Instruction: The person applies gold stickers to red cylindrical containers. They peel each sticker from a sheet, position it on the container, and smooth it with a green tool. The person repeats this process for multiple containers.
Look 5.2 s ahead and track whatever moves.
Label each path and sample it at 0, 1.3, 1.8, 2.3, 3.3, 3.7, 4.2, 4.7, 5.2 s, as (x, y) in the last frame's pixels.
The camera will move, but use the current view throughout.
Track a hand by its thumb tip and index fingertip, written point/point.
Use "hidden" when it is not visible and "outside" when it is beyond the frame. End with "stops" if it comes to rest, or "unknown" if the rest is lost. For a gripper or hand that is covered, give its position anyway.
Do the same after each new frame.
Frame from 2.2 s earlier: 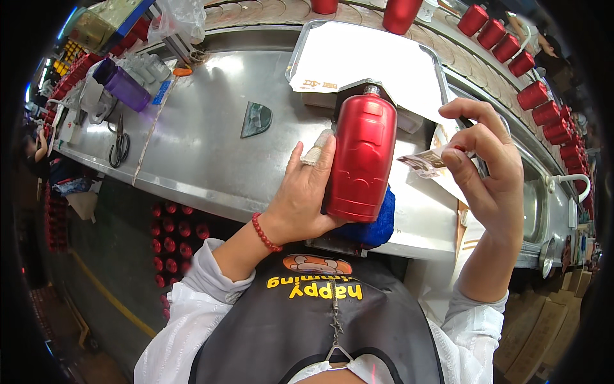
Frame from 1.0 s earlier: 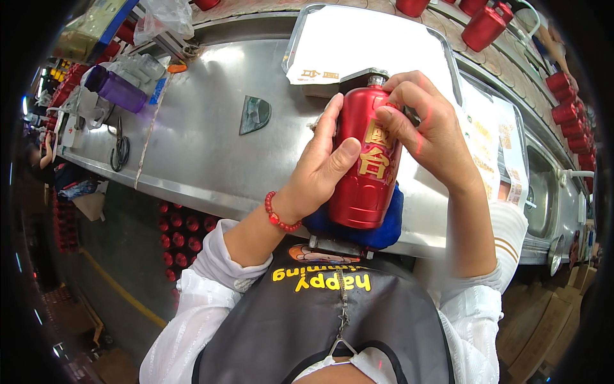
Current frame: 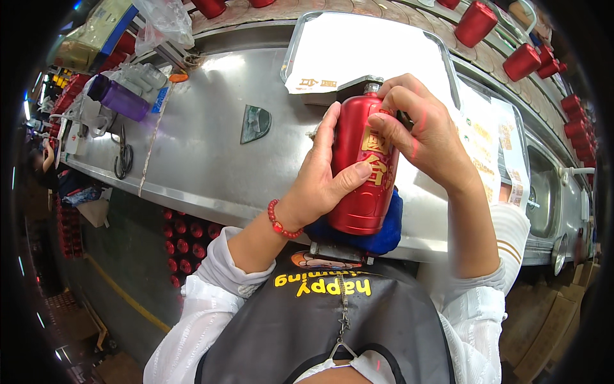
green scraper: (405, 120) (403, 168) (403, 169) (404, 168) (403, 169) hidden hidden hidden hidden
left hand: (368, 165)/(339, 108) (365, 109)/(357, 97) (373, 108)/(359, 95) (385, 159)/(394, 120) (368, 103)/(369, 95) (362, 136)/(348, 93) (365, 156)/(343, 97) (361, 183)/(381, 140) (359, 176)/(378, 144)
right hand: (372, 120)/(390, 116) (379, 175)/(399, 127) (378, 174)/(399, 128) (377, 176)/(400, 127) (377, 173)/(399, 127) (388, 166)/(399, 129) (389, 171)/(399, 125) (381, 177)/(399, 125) (381, 177)/(400, 126)

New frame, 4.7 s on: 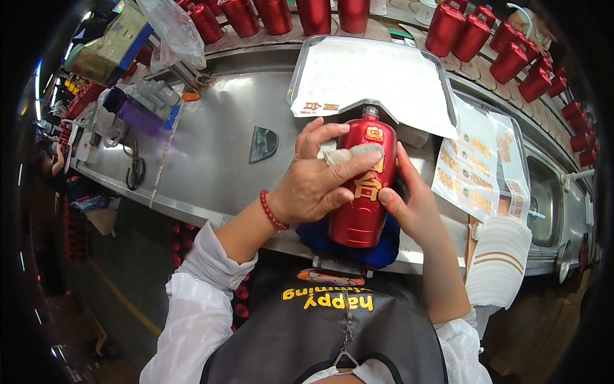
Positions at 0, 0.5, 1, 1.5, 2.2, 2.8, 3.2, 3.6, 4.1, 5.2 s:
red bottle: (363, 180) (362, 183) (362, 181) (362, 182) (365, 180) (363, 179) (362, 180) (362, 181) (360, 179) (349, 185)
gold Chinese character sticker: (370, 169) (369, 173) (369, 181) (368, 167) (373, 164) (371, 163) (370, 167) (369, 166) (366, 161) (344, 176)
gold band sticker with green seal: (474, 144) (474, 144) (474, 144) (474, 144) (474, 144) (474, 144) (474, 144) (474, 144) (474, 144) (467, 123)
green scraper: hidden hidden (397, 136) (416, 137) (408, 143) (394, 201) (393, 202) (407, 199) (391, 194) hidden
left hand: (358, 199)/(377, 159) (356, 193)/(374, 164) (366, 196)/(386, 167) (362, 135)/(376, 109) (330, 167)/(326, 119) (364, 175)/(350, 119) (363, 149)/(351, 114) (366, 147)/(355, 105) (361, 253)/(364, 200) (345, 239)/(315, 177)
right hand: (377, 193)/(397, 145) (378, 194)/(397, 146) (399, 132)/(402, 116) (405, 131)/(412, 120) (386, 176)/(386, 163) (395, 184)/(396, 182) (395, 186)/(395, 183) (412, 182)/(405, 183) (390, 200)/(399, 190) (480, 127)/(485, 118)

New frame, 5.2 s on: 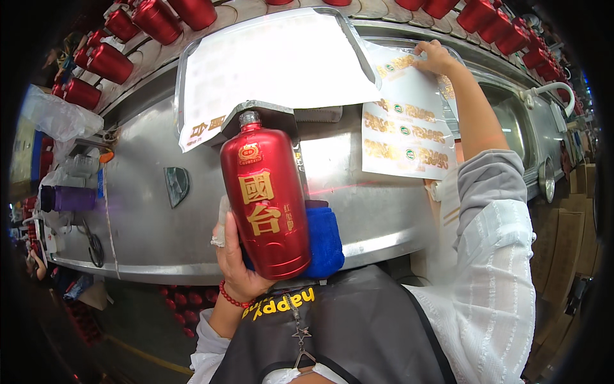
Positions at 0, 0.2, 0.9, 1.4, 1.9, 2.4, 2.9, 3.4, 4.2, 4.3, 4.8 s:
red bottle: (266, 200) (266, 201) (256, 223) stops
gold Chinese character sticker: (257, 192) (259, 192) (248, 216) stops
gold band sticker with green seal: (395, 66) (391, 63) (294, 180) (254, 283) (270, 263) (270, 260) (275, 251) (269, 258) stops
green scraper: hidden hidden hidden hidden hidden hidden (366, 207) (328, 218) stops
left hand: (287, 254)/(224, 211) (289, 258)/(228, 212) (254, 218)/(218, 124) (250, 251)/(245, 252) (255, 238)/(247, 241) (255, 238)/(246, 241) (258, 235)/(247, 233) (269, 250)/(234, 185) (274, 252)/(233, 183) (272, 254)/(232, 183) (270, 258)/(235, 185)
right hand: (412, 66)/(416, 54) (410, 58)/(415, 54) (334, 116)/(367, 100) (348, 219)/(359, 222) (349, 216)/(358, 220) (344, 214)/(351, 218) (345, 203)/(347, 198) (300, 237)/(309, 166) (303, 242)/(304, 166) (302, 244)/(305, 165) (304, 255)/(311, 164)

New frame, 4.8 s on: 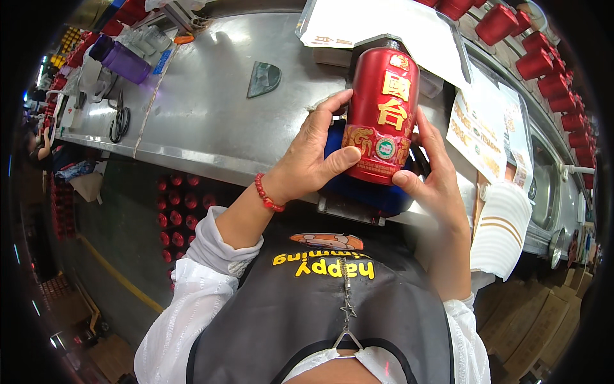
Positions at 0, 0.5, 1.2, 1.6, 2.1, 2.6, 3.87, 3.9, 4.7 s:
gold Chinese character sticker: (394, 93) (392, 92) (407, 93) (404, 95) (405, 94) (397, 91) (369, 83) (370, 83) (376, 84)
left hand: (362, 163)/(347, 92) (362, 188)/(356, 99) (374, 161)/(370, 111) (368, 181)/(349, 128) (367, 183)/(348, 124) (374, 183)/(355, 106) (372, 181)/(364, 108) (372, 181)/(364, 109) (368, 182)/(375, 129)
right hand: (387, 178)/(417, 109) (378, 191)/(410, 129) (396, 182)/(399, 148) (395, 183)/(404, 145) (398, 185)/(400, 147) (386, 188)/(392, 150) (407, 182)/(398, 150) (410, 181)/(400, 150) (429, 149)/(427, 143)

